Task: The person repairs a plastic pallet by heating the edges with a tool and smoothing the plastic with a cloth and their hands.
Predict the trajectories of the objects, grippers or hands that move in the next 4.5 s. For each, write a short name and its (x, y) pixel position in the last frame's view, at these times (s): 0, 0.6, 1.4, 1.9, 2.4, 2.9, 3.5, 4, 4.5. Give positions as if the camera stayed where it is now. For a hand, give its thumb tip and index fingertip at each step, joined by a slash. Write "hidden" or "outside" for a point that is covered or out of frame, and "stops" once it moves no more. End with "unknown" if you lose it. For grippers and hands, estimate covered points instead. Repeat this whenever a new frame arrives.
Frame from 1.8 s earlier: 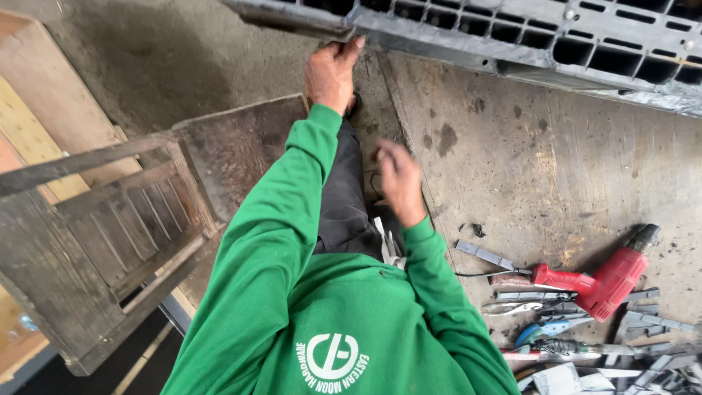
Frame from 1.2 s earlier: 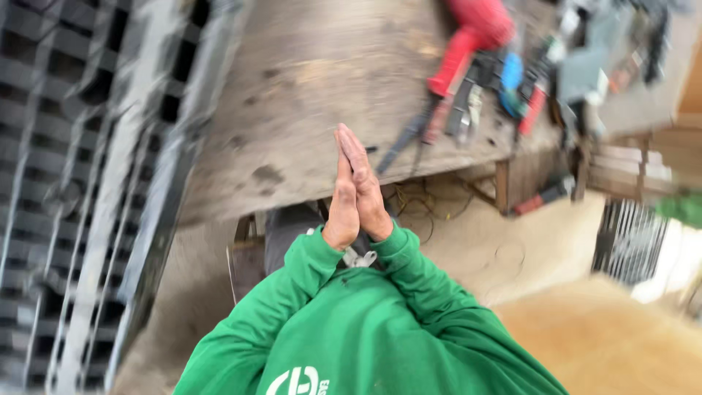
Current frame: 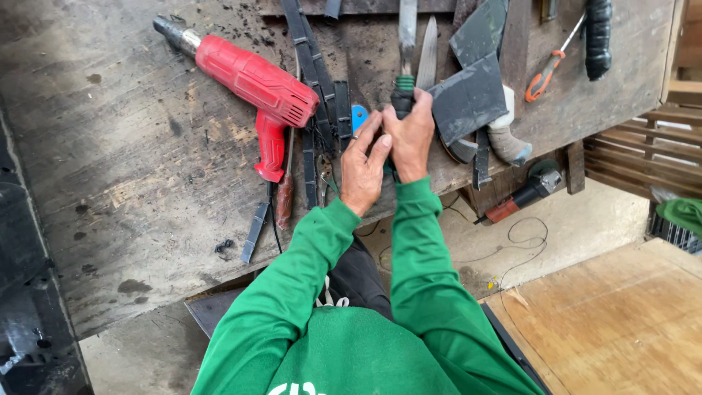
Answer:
soldering iron with green and black handle: (406, 64) (319, 214) (124, 334) (92, 371) (86, 366) (86, 360) (79, 363) (62, 358) (56, 368)
left hand: (388, 135)/(380, 111) (322, 276)/(327, 254) outside outside outside outside outside outside outside
right hand: (388, 105)/(413, 90) (323, 272)/(326, 243) outside outside outside outside outside outside outside

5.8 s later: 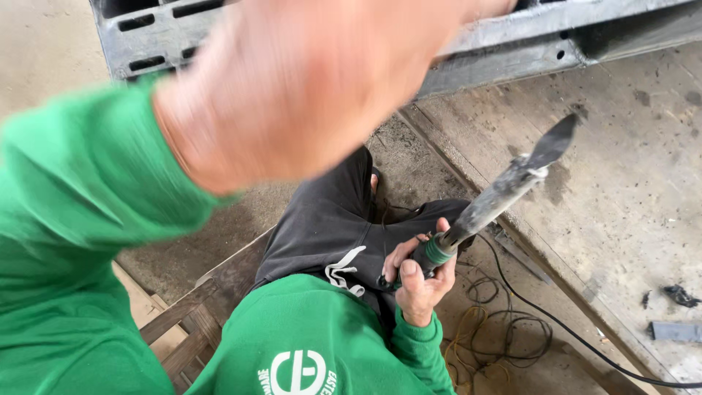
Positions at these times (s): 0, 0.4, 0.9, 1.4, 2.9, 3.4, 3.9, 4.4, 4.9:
soldering iron with green and black handle: (477, 215) (452, 209) (434, 211) (440, 207) (425, 202) (409, 207) (394, 203) (361, 199) (349, 197)
crumpled grey cloth: hidden (353, 83) hidden hidden hidden (322, 117) outside outside outside
left hand: (339, 61)/(349, 29) (341, 130)/(337, 102) (367, 137)/(349, 118) (365, 148)/(351, 131) (342, 129)/(346, 104) (307, 145)/(316, 115) outside outside (383, 7)/outside
right hand: (407, 264)/(440, 221) (403, 262)/(426, 222) (397, 261)/(416, 219) (400, 259)/(421, 218) (393, 251)/(408, 211) (387, 258)/(397, 217) (369, 267)/(380, 228) (367, 252)/(371, 217) (370, 247)/(362, 214)

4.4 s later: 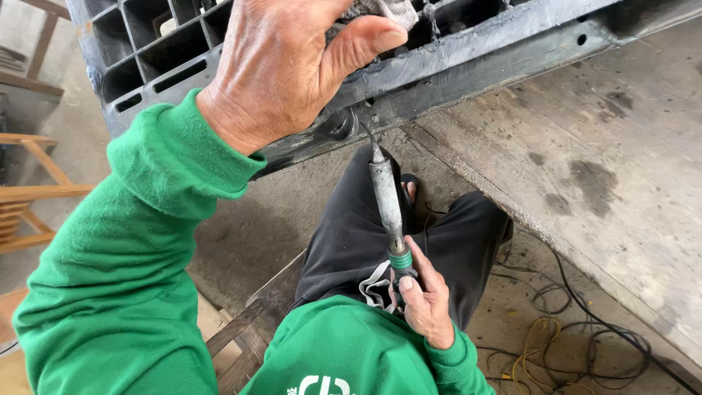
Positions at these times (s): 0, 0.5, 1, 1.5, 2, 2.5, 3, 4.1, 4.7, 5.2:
soldering iron with green and black handle: (393, 225) (381, 224) (380, 228) (385, 235) (386, 237) (383, 240) (376, 243) (372, 250) (373, 256) (374, 256)
crumpled grey cloth: (384, 11) (375, 28) (370, 47) (374, 48) (373, 55) (363, 59) (326, 58) stops
left hand: (375, 49)/(371, 8) (373, 81)/outside (371, 100)/outside (371, 101)/(376, 2) (363, 120)/(374, 5) (372, 120)/(368, 20) (322, 164)/(310, 88) (292, 156)/(297, 105) (308, 154)/(298, 104) (307, 155)/(295, 107)
right hand: (403, 279)/(406, 240) (405, 274)/(396, 239) (411, 272)/(394, 240) (413, 279)/(398, 246) (412, 288)/(402, 248) (404, 293)/(399, 254) (392, 296)/(390, 259) (385, 301)/(386, 263) (380, 306)/(384, 269) (380, 305)/(385, 268)

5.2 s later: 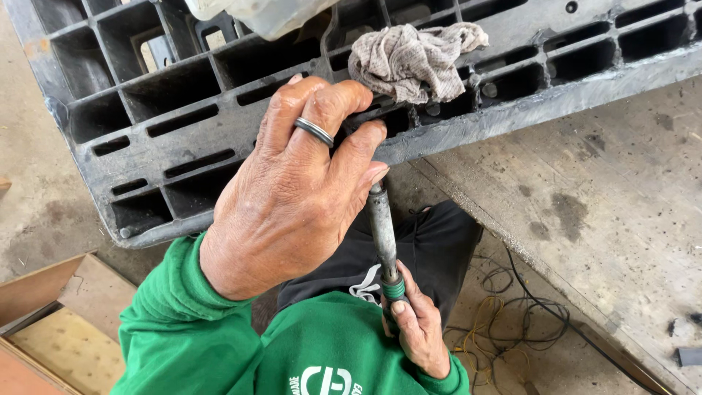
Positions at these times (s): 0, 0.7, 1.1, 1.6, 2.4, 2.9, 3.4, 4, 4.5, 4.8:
soldering iron with green and black handle: (386, 252) (382, 251) (382, 258) (379, 258) (369, 255) (369, 254) (370, 254) (374, 260) (375, 271) (374, 276)
left hand: (382, 180)/(376, 126) (382, 189)/(376, 129) (382, 188)/(376, 134) (378, 180)/(374, 131) (375, 173)/(375, 123) (377, 170)/(373, 120) (374, 177)/(376, 128) (366, 172)/(367, 126) (363, 175)/(364, 123) (362, 177)/(360, 126)
right hand: (397, 303)/(397, 263) (390, 303)/(393, 263) (389, 311)/(392, 272) (384, 309)/(394, 271) (371, 310)/(384, 269) (370, 308)/(384, 267) (372, 307)/(385, 266) (385, 316)/(391, 276) (388, 346)/(393, 298) (390, 351)/(391, 308)

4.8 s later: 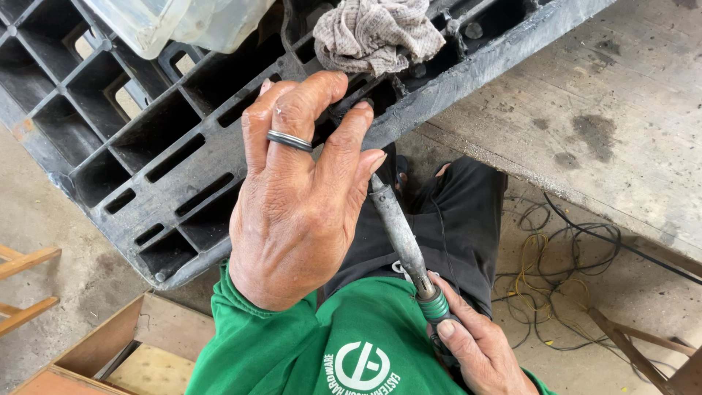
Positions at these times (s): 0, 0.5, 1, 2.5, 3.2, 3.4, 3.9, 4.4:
left hand: (377, 163)/(363, 110) (372, 165)/(360, 113) (375, 167)/(360, 127) (361, 163)/(346, 134) (367, 171)/(349, 141) (371, 175)/(356, 143) stops
right hand: (446, 325)/(435, 282) (442, 321)/(431, 278) (435, 317)/(425, 272) (431, 296)/(418, 256) (449, 296)/(423, 259) (460, 303)/(430, 266) (457, 315)/(428, 274) (456, 316)/(427, 274)

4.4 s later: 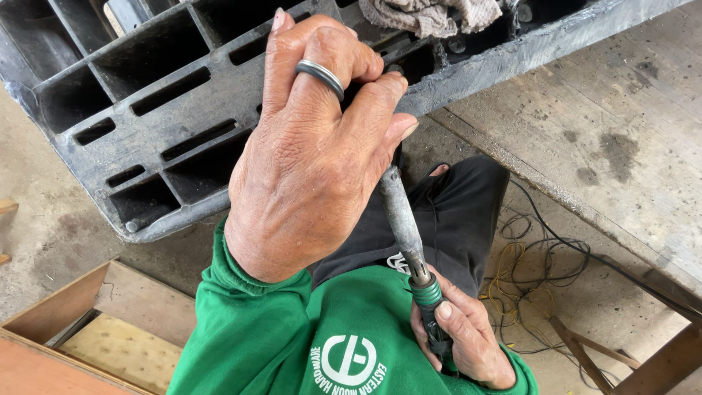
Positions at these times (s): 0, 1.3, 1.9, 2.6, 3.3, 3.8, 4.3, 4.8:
soldering iron with green and black handle: (409, 244) (399, 218) (406, 208) (399, 205) (367, 221) (363, 228) (363, 227) (382, 216)
left hand: (398, 135)/(395, 90) (408, 140)/(398, 87) (407, 119)/(395, 63) (417, 129)/(401, 69) (408, 123)/(395, 74) (398, 125)/(388, 77) (395, 124)/(388, 75) (397, 129)/(390, 84)
right hand: (446, 306)/(420, 262) (395, 279)/(396, 244) (440, 255)/(397, 235) (438, 237)/(390, 227) (387, 266)/(356, 239) (383, 271)/(352, 244) (381, 268)/(352, 242) (406, 259)/(375, 234)

